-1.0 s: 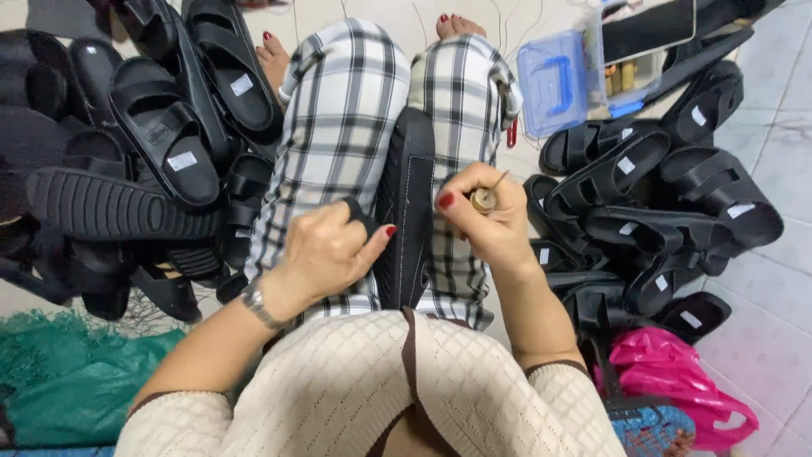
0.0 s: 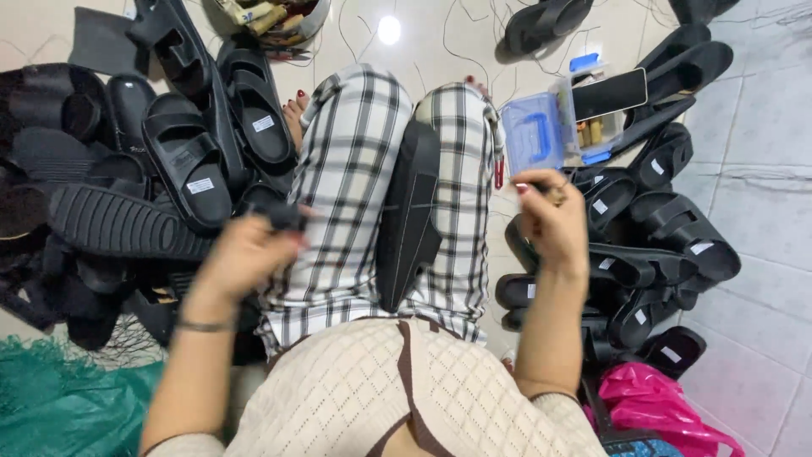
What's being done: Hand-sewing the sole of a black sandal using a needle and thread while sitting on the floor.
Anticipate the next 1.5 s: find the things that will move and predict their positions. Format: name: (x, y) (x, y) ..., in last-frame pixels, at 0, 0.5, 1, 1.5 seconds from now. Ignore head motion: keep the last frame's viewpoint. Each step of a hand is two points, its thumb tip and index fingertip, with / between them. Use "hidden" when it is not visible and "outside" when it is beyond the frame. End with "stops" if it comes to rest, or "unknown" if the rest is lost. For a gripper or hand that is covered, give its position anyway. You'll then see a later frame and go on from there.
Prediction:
wooden-handled sewing awl: (554, 196) (459, 212) (455, 209) (441, 195)
thin sewing thread: (412, 206) (421, 192) (421, 189) (420, 184)
left hand: (300, 249)/(305, 236) (390, 247)/(408, 142) (395, 233)/(411, 143) (408, 226)/(409, 152)
right hand: (517, 197)/(532, 174) (452, 224)/(428, 199) (457, 222)/(425, 192) (437, 206)/(423, 183)

